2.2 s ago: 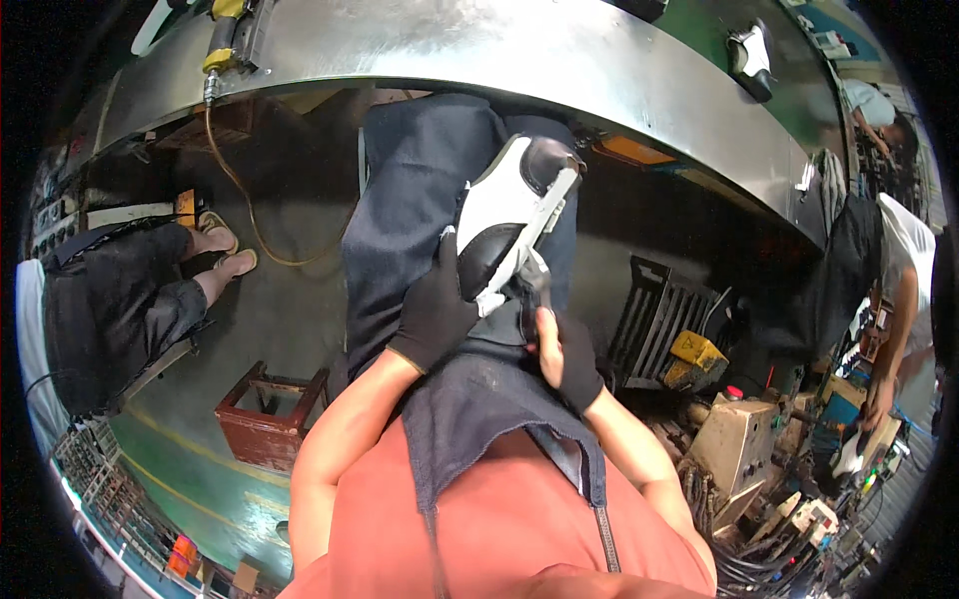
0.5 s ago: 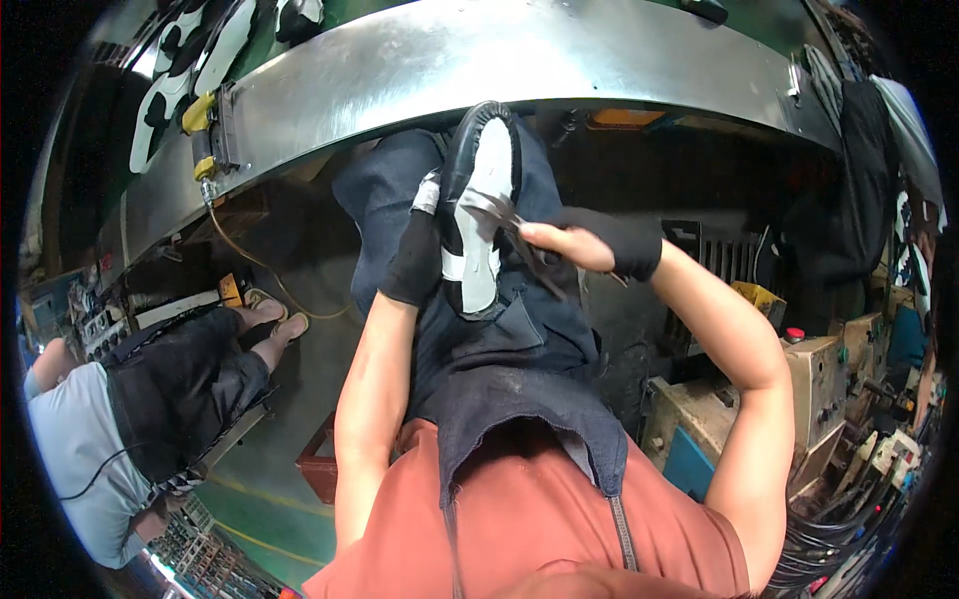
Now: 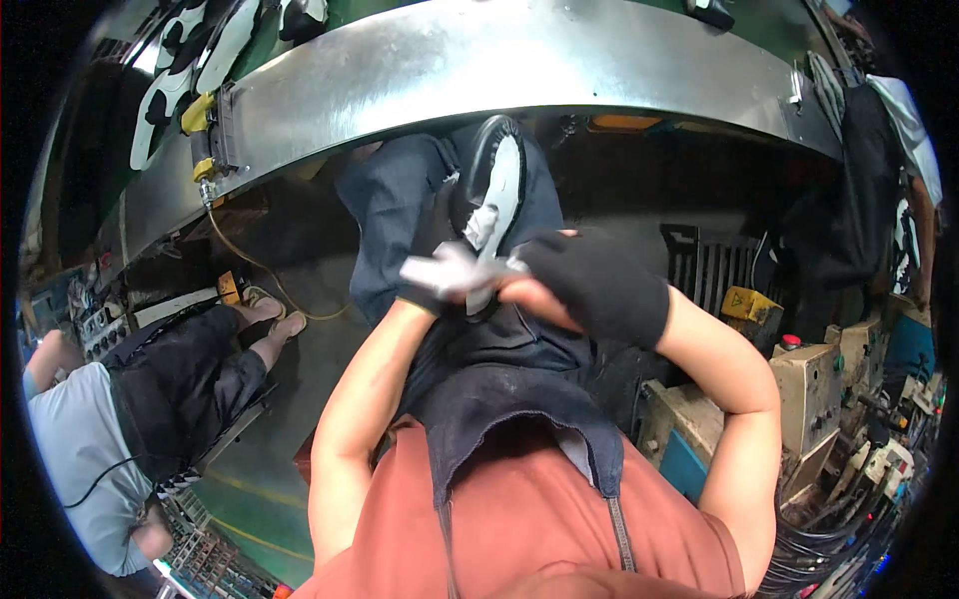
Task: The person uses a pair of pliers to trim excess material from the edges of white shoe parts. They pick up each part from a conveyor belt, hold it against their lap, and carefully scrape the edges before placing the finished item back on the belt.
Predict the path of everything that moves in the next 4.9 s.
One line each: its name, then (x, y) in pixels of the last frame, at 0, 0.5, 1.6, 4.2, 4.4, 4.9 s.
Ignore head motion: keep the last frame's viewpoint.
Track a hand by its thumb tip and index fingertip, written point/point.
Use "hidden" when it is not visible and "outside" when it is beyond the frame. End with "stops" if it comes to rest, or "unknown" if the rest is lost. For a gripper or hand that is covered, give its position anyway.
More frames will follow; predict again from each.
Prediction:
metal lasting pliers: (472, 273) (561, 225) (532, 176) (479, 214) (475, 216) (484, 224)
black and white shoe: (491, 202) (475, 222) outside outside stops
black and white shoe: hidden outside outside (447, 192) (437, 191) (451, 203)
left hand: (489, 221)/(461, 181) (485, 247)/(452, 189) outside (441, 155)/(467, 149) (430, 152)/(460, 149) (452, 165)/(476, 157)
right hand: (528, 286)/(539, 263) (569, 234)/(547, 271) (548, 175)/(535, 187) (483, 254)/(477, 254) (488, 260)/(475, 238) (482, 254)/(477, 250)

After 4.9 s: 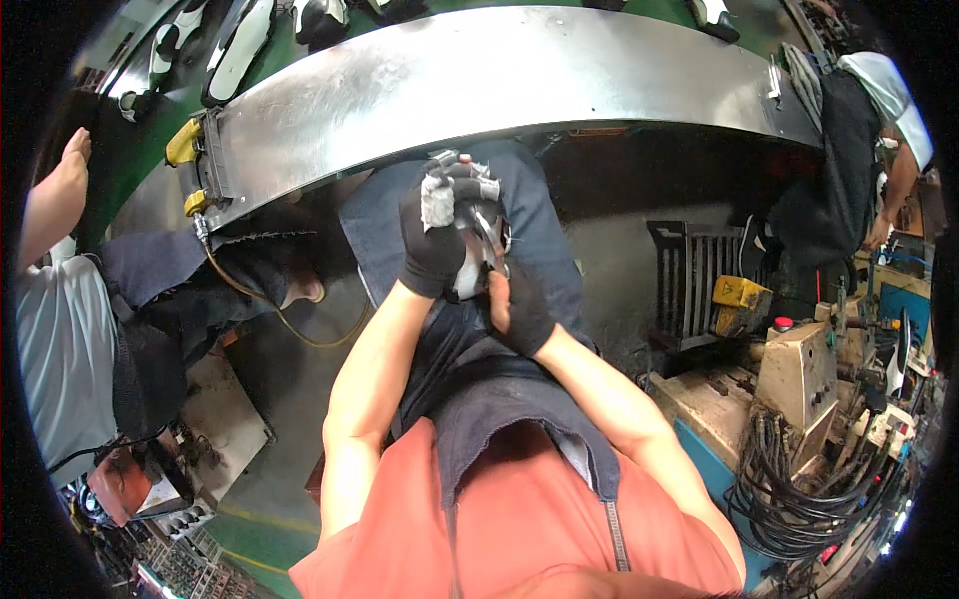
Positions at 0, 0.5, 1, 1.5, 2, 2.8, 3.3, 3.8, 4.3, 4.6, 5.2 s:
metal lasting pliers: (491, 247) (507, 239) (526, 229) (520, 237) (555, 272) (533, 287) (561, 276) (507, 288) (501, 290) (512, 256) (484, 355)
black and white shoe: (477, 237) (500, 324) (487, 254) (490, 264) (509, 235) (496, 241) (464, 261) (496, 227) (453, 213) (471, 235) (486, 220)
left hand: (467, 196)/(487, 185) (442, 295)/(463, 259) (441, 246)/(424, 221) (469, 304)/(458, 260) (513, 253)/(476, 211) (495, 290)/(481, 253) (464, 241)/(427, 207) (502, 304)/(473, 265) (453, 253)/(416, 232) (421, 226)/(466, 221) (496, 256)/(458, 211)
right hand: (494, 277)/(487, 273) (536, 390)/(525, 366) (527, 272)/(522, 301) (535, 243)/(516, 268) (572, 268)/(572, 296) (546, 306)/(557, 302) (565, 301)/(565, 307) (527, 294)/(555, 285) (529, 301)/(537, 293) (532, 270)/(544, 277) (520, 365)/(520, 321)

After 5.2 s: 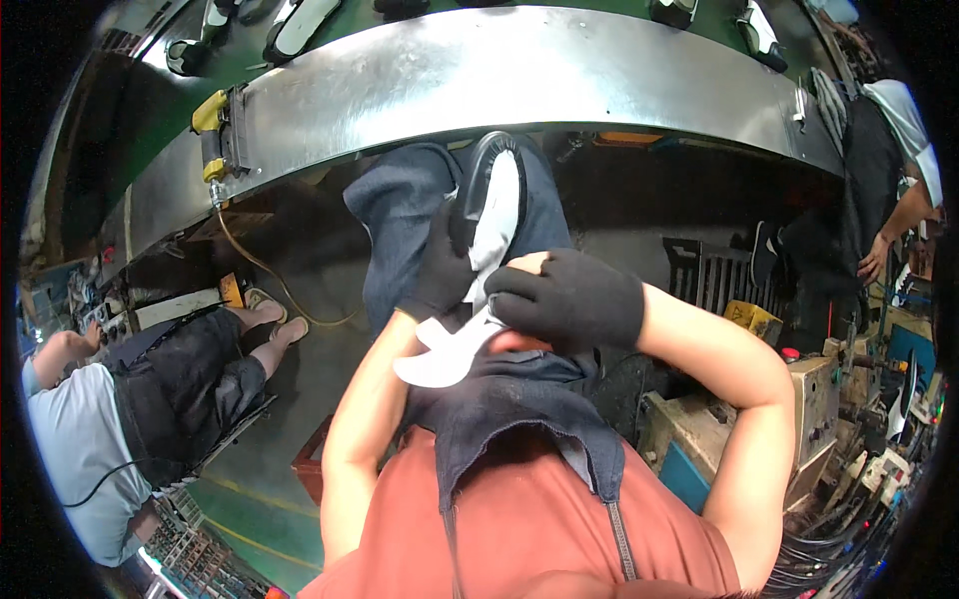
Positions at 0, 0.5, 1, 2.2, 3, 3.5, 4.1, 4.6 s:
metal lasting pliers: (465, 341) (496, 255) (567, 271) (550, 242) (600, 220) (486, 251) (469, 242) (474, 245)
black and white shoe: (491, 213) (493, 227) (558, 60) outside stops
black and white shoe: outside outside outside outside (394, 240) (455, 232) (456, 224) (457, 233)
left hand: (497, 249)/(464, 201) (499, 251)/(468, 198) (567, 51)/(558, 34) (595, 5)/outside (350, 211)/(346, 180) (446, 181)/(479, 179) (446, 172)/(472, 172) (426, 178)/(469, 182)
right hand: (499, 355)/(507, 312) (519, 262)/(535, 257) (576, 275)/(549, 280) (558, 237)/(540, 245) (611, 237)/(575, 268) (508, 259)/(473, 298) (472, 270)/(469, 271) (475, 270)/(473, 272)

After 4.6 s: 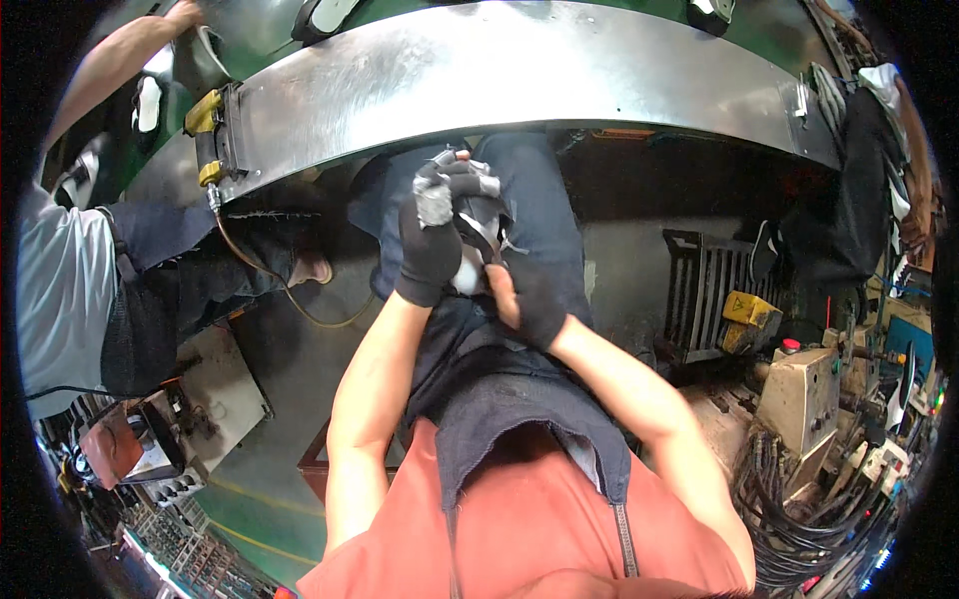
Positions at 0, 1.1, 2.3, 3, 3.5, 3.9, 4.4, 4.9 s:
metal lasting pliers: (489, 247) hidden (514, 266) (523, 270) (496, 275) (590, 304) (545, 294) (548, 284)
black and white shoe: (474, 237) (471, 275) (496, 266) (500, 262) (499, 245) (430, 304) (535, 249) (519, 223)
left hand: (445, 182)/(487, 185) (410, 286)/(441, 252) (476, 302)/(472, 260) (504, 296)/(473, 247) (507, 301)/(482, 268) (400, 338)/(374, 273) (520, 303)/(491, 256) (499, 258)/(469, 220)
right hand: (491, 272)/(487, 274) (491, 346)/(474, 318) (525, 279)/(556, 289) (536, 287)/(546, 287) (515, 299)/(525, 287) (605, 325)/(615, 335) (560, 307)/(583, 306) (557, 286)/(587, 303)

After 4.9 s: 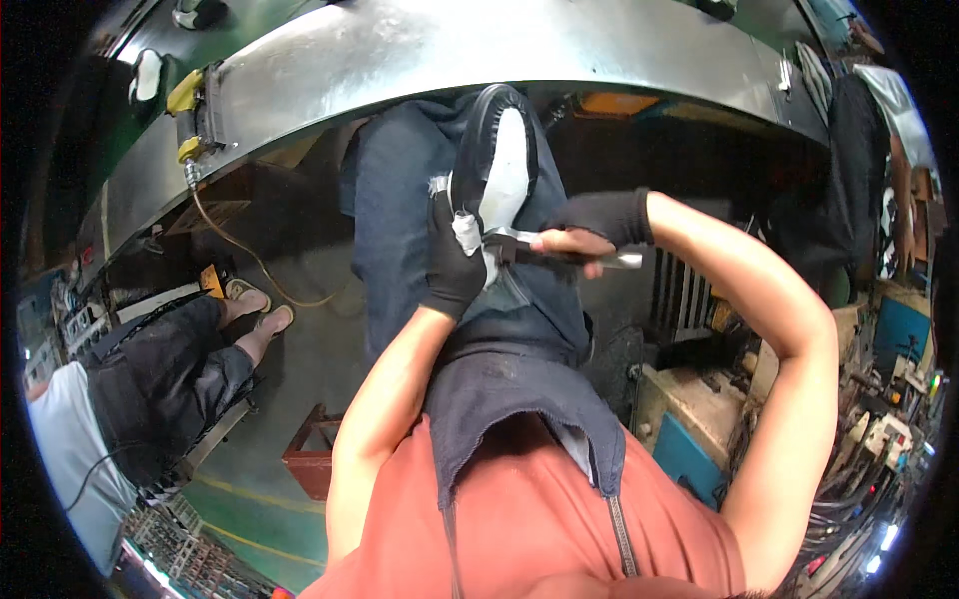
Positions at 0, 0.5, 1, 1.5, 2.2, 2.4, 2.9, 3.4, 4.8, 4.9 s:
metal lasting pliers: (527, 244) (530, 227) (519, 274) (556, 243) (509, 266) (524, 232) (440, 361) (550, 264) (542, 226) (535, 237)
black and white shoe: (496, 180) (485, 192) (510, 178) (502, 199) (492, 208) (500, 191) (477, 183) (464, 189) outside outside
black and white shoe: hidden hidden hidden hidden hidden hidden hidden outside (449, 220) (469, 223)
left hand: (475, 218)/(445, 181) (443, 173)/(481, 169) (513, 201)/(477, 151) (500, 184)/(476, 167) (504, 293)/(454, 215) (497, 242)/(478, 209) (464, 252)/(443, 219) (461, 240)/(435, 205) (421, 180)/(429, 168) (451, 159)/(462, 166)
right hand: (537, 245)/(569, 264) (547, 236)/(549, 259) (554, 295)/(577, 272) (574, 277)/(582, 277) (528, 276)/(555, 268) (537, 241)/(557, 219) (480, 332)/(501, 296) (554, 280)/(537, 297) (555, 248)/(541, 288) (552, 265)/(533, 300)

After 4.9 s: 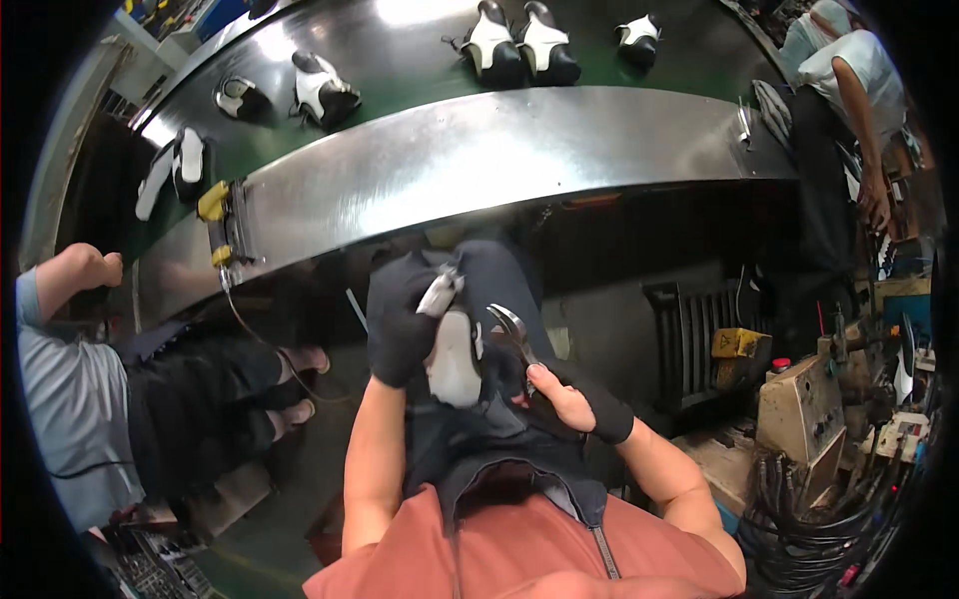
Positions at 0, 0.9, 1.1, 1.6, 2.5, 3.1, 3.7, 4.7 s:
metal lasting pliers: (518, 341) (481, 330) (477, 328) (481, 334) (490, 344) (500, 356) (480, 386) (502, 365)
black and white shoe: (453, 344) (450, 326) (453, 323) (459, 389) (467, 326) (472, 331) (471, 327) (492, 318)
left hand: (443, 286)/(453, 289) (434, 281)/(469, 281) (434, 274)/(473, 283) (431, 352)/(452, 336) (459, 332)/(460, 298) (444, 372)/(452, 355) (501, 402)/(475, 352) (491, 376)/(456, 338)
right hand: (533, 363)/(521, 392) (492, 342)/(486, 375) (476, 354)/(476, 361) (509, 458)/(492, 430) (496, 357)/(506, 368) (514, 367)/(521, 372) (502, 392)/(519, 379) (512, 374)/(532, 365)

